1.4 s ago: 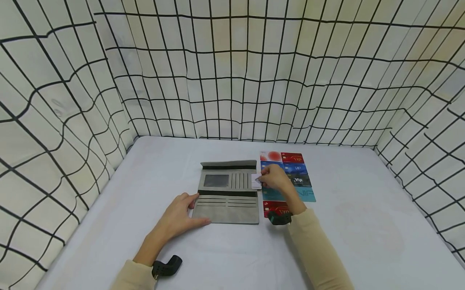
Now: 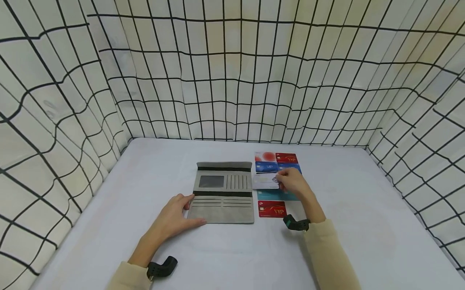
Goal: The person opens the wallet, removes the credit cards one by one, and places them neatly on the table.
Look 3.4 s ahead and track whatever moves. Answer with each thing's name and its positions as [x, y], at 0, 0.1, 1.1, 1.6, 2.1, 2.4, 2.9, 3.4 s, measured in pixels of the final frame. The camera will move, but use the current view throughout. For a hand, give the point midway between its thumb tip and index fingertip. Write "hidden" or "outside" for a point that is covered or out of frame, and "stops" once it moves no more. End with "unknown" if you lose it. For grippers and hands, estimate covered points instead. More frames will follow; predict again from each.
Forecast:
white credit card: [266, 181] [269, 181] [296, 193] [301, 202] [301, 207] stops
right hand: [267, 176] [269, 176] [297, 185] [301, 195] [301, 200] stops

